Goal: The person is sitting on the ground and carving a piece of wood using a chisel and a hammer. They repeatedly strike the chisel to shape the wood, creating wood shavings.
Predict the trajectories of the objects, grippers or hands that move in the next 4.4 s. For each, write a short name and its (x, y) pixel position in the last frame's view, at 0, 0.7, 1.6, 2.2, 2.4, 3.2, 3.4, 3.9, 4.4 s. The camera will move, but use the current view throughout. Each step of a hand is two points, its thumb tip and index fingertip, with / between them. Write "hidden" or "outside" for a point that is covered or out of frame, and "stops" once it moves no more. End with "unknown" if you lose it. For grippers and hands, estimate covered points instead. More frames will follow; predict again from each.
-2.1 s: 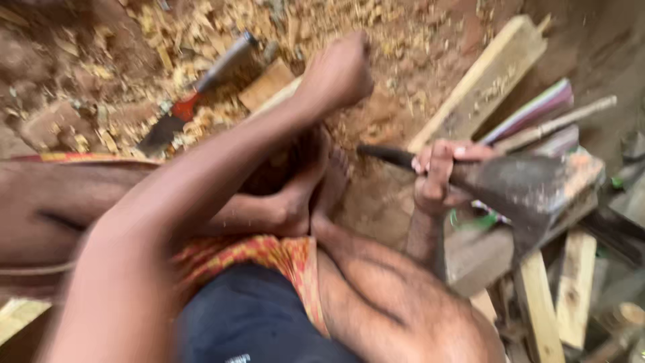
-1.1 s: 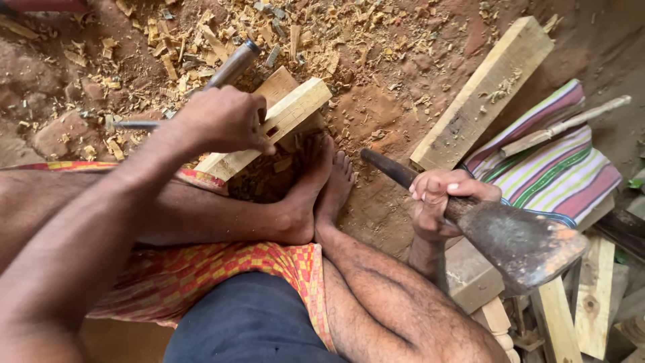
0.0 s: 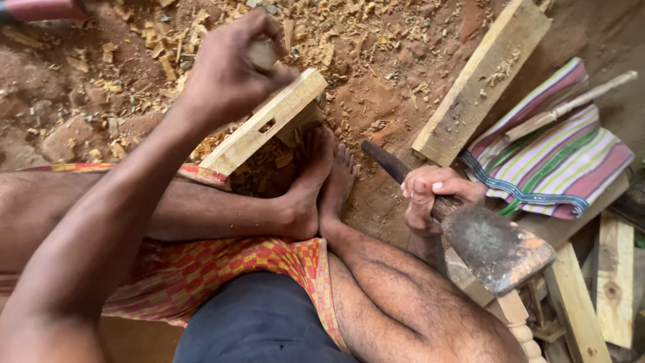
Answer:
adze-style hammer with dark handle: (466, 224) (476, 234) (486, 230) (490, 221) (488, 218) (481, 141) (552, 204) (596, 219) (432, 168)
narrow chisel with wooden handle: (262, 52) (352, 94) (353, 58) (381, 106) (373, 78) (351, 120) (381, 99) (355, 115) (268, 181)
left hand: (297, 75)/(278, 62) (387, 123)/(351, 104) (396, 64)/(354, 53) (404, 126)/(376, 106) (407, 109)/(376, 96) (362, 136)/(345, 128) (376, 121)/(368, 119) (362, 153)/(343, 140) (308, 180)/(288, 174)
right hand: (422, 186)/(447, 185) (427, 196)/(452, 192) (432, 196)/(459, 190) (434, 187)/(461, 179) (438, 188)/(463, 179) (425, 161)/(430, 160) (588, 203)/(587, 184) (502, 177)/(513, 160) (383, 179)/(387, 166)

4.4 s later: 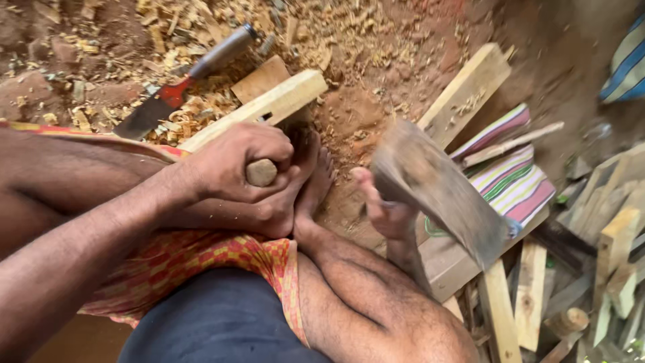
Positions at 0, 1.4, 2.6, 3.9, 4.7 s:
adze-style hammer with dark handle: (413, 179) (461, 242) (473, 249) (422, 168) (431, 211)
narrow chisel with wooden handle: (262, 172) (360, 113) (381, 93) (329, 133) (289, 148)
left hand: (304, 177)/(283, 168) (381, 147)/(359, 121) (404, 118)/(380, 100) (338, 157)/(337, 145) (328, 141)/(306, 139)
right hand: (367, 184)/(372, 172) (427, 201)/(444, 203) (439, 210)/(453, 206) (389, 166)/(402, 150) (389, 177)/(400, 171)

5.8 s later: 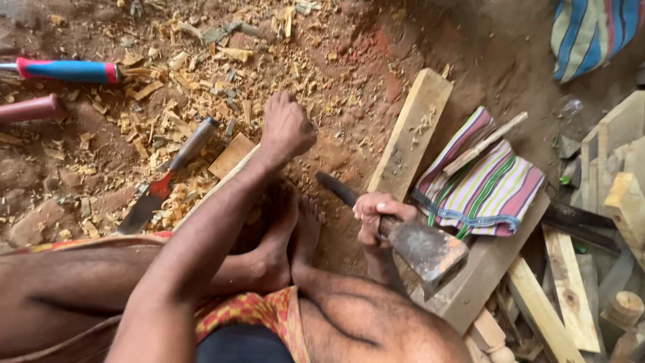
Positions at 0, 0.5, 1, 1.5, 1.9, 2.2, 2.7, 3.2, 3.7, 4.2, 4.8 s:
adze-style hammer with dark handle: (408, 239) (417, 243) (438, 262) (441, 266) (441, 265) (455, 237) (392, 177) (361, 170) (337, 167) (398, 238) (393, 244)
narrow chisel with wooden handle: hidden (275, 155) (307, 148) (313, 145) (320, 137) (324, 147) (312, 165) (305, 170) (282, 175) (293, 170) (292, 161)
left hand: (303, 127)/(297, 128) (315, 163)/(303, 150) (337, 172)/(313, 154) (342, 164)/(319, 143) (345, 160)/(330, 149) (334, 163)/(323, 156) (315, 180)/(308, 170) (314, 187)/(315, 174) (306, 184)/(315, 170) (305, 170)/(292, 168) (299, 129)/(297, 140)
right hand: (367, 219)/(386, 208) (379, 211)/(396, 211) (397, 228)/(414, 225) (403, 230)/(418, 225) (404, 231)/(418, 225) (431, 210)/(434, 202) (349, 200)/(356, 198) (347, 208)/(354, 211) (327, 201)/(334, 179) (366, 200)/(367, 198) (362, 221)/(373, 209)

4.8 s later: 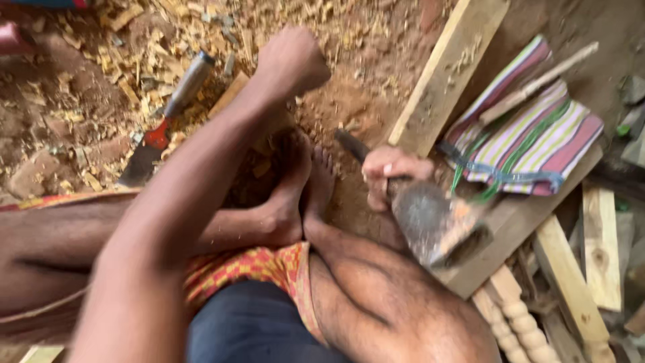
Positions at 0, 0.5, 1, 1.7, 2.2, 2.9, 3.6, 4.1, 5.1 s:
adze-style hammer with dark handle: (415, 204) (443, 226) (449, 237) (451, 238) (453, 236) (452, 233) (540, 193) (527, 226) (339, 128)
narrow chisel with wooden handle: (300, 106) (299, 96) (305, 68) (314, 86) (328, 81) (326, 54) (332, 97) (332, 102) hidden
left hand: (312, 65)/(309, 79) (333, 127)/(301, 113) (356, 91)/(326, 78) (348, 107)/(312, 101) (358, 103)/(330, 89) (363, 74)/(340, 58) (344, 114)/(336, 105) (339, 126)/(336, 113) (314, 119)/(322, 103)
right hand: (381, 177)/(394, 164) (393, 196)/(416, 184) (401, 200)/(420, 190) (402, 206)/(424, 194) (405, 207)/(428, 195) (406, 206)/(428, 190) (432, 175)/(454, 156) (567, 246)/(594, 199) (334, 155)/(349, 133)

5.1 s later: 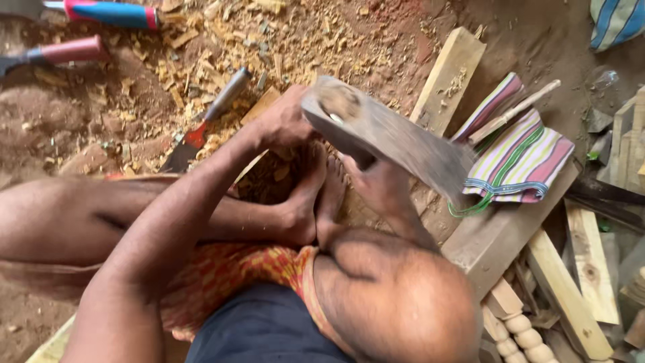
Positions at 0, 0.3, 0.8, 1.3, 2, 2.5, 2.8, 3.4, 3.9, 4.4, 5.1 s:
adze-style hammer with dark handle: (358, 131) (342, 127) (416, 142) (442, 151) (390, 145) (448, 149) (453, 149) (464, 171) (482, 212) (492, 204) (497, 204)
narrow chisel with wooden handle: hidden hidden (330, 102) (278, 123) hidden hidden hidden (170, 133) (164, 160) (310, 94) (357, 95)
left hand: (335, 124)/(342, 112) (331, 133)/(335, 118) (361, 116)/(345, 115) (359, 96)/(346, 104) (358, 84)/(346, 101) (357, 89)/(343, 85) (313, 83)/(310, 68) (262, 133)/(257, 123) (267, 152)/(261, 133) (345, 112)/(322, 99) (379, 107)/(363, 98)
right hand: (352, 154)/(366, 135) (357, 148)/(364, 145) (382, 128)/(375, 122) (424, 142)/(405, 131) (426, 121)/(405, 144) (415, 141)/(417, 128) (410, 135)/(429, 128) (428, 143)/(444, 143) (432, 182)/(449, 178) (449, 180)/(458, 173) (449, 180)/(455, 172)

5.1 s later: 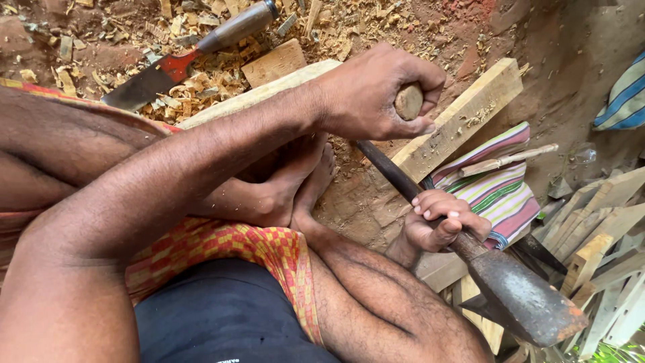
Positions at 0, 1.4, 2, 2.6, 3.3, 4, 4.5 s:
adze-style hammer with dark handle: (492, 270) (579, 255) (608, 273) (453, 169) (427, 219) (466, 220) (485, 241)
narrow chisel with wooden handle: (408, 102) (373, 114) (377, 108) (355, 103) (367, 90) (380, 77) (399, 95)
left hand: (427, 128)/(413, 108) (374, 136)/(368, 125) (366, 131)/(364, 127) (350, 136)/(359, 126) (357, 139)/(327, 145) (392, 111)/(396, 77) (413, 121)/(395, 102)
right hand: (455, 227)/(461, 218) (477, 201)/(477, 191) (514, 221)/(513, 201) (378, 189)/(377, 177) (392, 190)/(403, 180) (424, 191)/(441, 187) (443, 199)/(460, 200)

